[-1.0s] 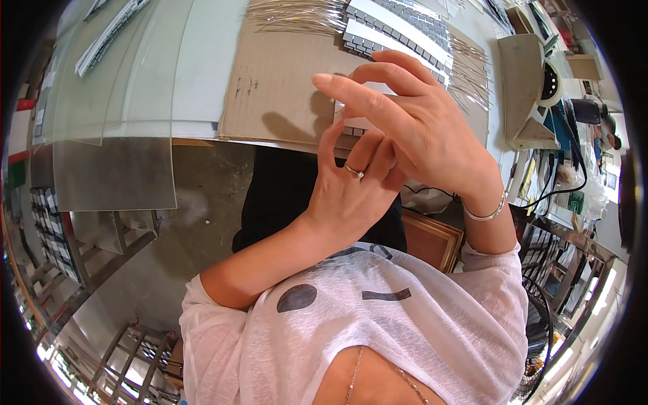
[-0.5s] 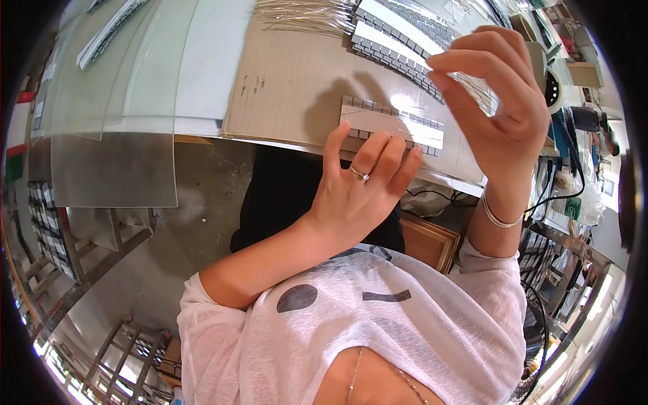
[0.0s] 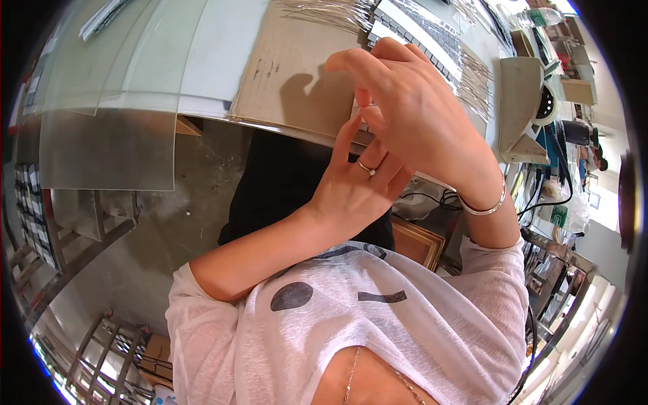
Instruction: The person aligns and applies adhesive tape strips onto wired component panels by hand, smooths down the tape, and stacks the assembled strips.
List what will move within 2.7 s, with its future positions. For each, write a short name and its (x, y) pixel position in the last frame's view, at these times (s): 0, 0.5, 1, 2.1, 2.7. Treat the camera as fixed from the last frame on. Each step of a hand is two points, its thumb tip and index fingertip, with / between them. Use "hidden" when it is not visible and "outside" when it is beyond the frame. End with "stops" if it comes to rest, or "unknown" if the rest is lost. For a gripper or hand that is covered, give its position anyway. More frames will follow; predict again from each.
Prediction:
left hand: (387, 176)/(403, 153) (393, 177)/(406, 155) (392, 177)/(410, 156) (395, 178)/(413, 150) (395, 179)/(417, 150)
right hand: (370, 101)/(337, 69) (376, 106)/(351, 78) (372, 103)/(376, 98) (385, 96)/(383, 89) (373, 100)/(380, 92)

